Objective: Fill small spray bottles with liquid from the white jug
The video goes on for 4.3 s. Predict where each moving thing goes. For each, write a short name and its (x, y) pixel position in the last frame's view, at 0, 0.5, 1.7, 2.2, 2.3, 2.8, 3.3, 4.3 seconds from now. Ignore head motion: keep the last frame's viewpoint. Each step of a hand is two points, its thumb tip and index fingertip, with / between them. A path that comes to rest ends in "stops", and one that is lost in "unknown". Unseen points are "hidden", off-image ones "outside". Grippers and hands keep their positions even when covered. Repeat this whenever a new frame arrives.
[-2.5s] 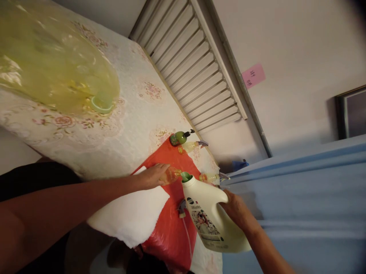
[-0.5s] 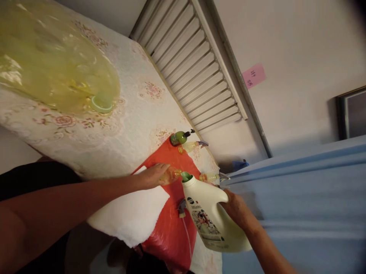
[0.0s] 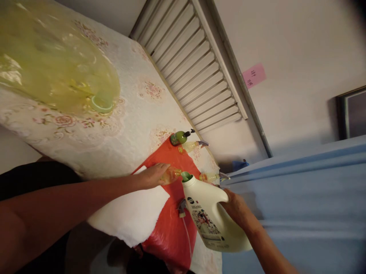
white jug with green spout: (212, 212) hidden (210, 207) (205, 175) (204, 174) (196, 169) stops
small clear yellow spray bottle: (170, 176) (170, 176) (169, 175) (169, 176) (169, 175) (170, 175) (173, 177) (180, 175)
grey trigger spray head with tube: (182, 207) (182, 207) (182, 207) (182, 207) (182, 207) (182, 207) (183, 205) (206, 232)
left hand: (165, 181)/(171, 166) (166, 182)/(171, 168) (165, 181)/(172, 167) (164, 181)/(171, 166) (165, 181)/(171, 166) (166, 181)/(171, 166) (167, 183)/(170, 162) (176, 178)/(175, 164)

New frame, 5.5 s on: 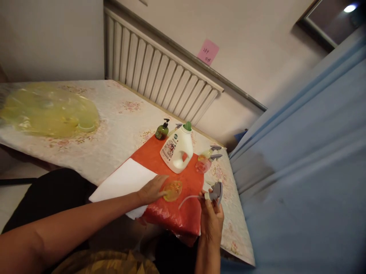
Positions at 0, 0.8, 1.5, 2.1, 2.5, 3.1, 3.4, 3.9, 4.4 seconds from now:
grey trigger spray head with tube: (216, 192) (196, 178) (185, 180) (187, 177) (187, 179) stops
right hand: (207, 198)/(210, 191) (188, 183)/(190, 177) (179, 184)/(180, 179) (181, 184)/(182, 177) (180, 185)/(180, 182) (179, 185)/(179, 183) (178, 187)/(179, 182) (177, 185)/(180, 183) (177, 184)/(181, 184)

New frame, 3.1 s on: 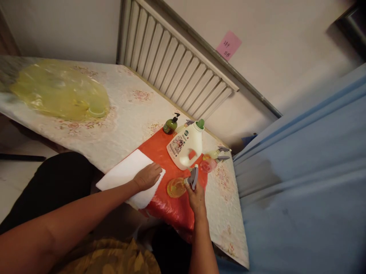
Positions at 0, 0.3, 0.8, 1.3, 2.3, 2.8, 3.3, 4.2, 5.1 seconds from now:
left hand: (160, 174)/(160, 175) (160, 174)/(160, 175) (159, 174)/(161, 175) (185, 191)/(189, 183) (183, 188)/(187, 179) (181, 189)/(186, 180) (182, 188)/(185, 182) (180, 188)/(186, 180) (180, 188)/(185, 178)

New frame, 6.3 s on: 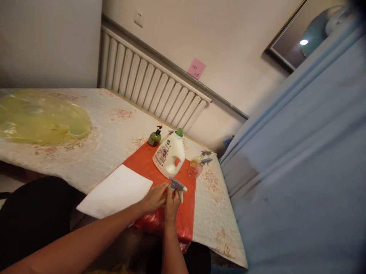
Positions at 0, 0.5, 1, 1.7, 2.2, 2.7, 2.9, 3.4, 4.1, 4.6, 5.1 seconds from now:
left hand: (166, 198)/(172, 186) (165, 197)/(172, 186) (165, 197)/(172, 185) (165, 197)/(171, 185) (165, 198)/(171, 185) (165, 198)/(171, 185) (165, 197)/(171, 186) (164, 199)/(171, 185) (162, 199)/(166, 181) (138, 184)/(141, 181) (137, 184)/(141, 180)

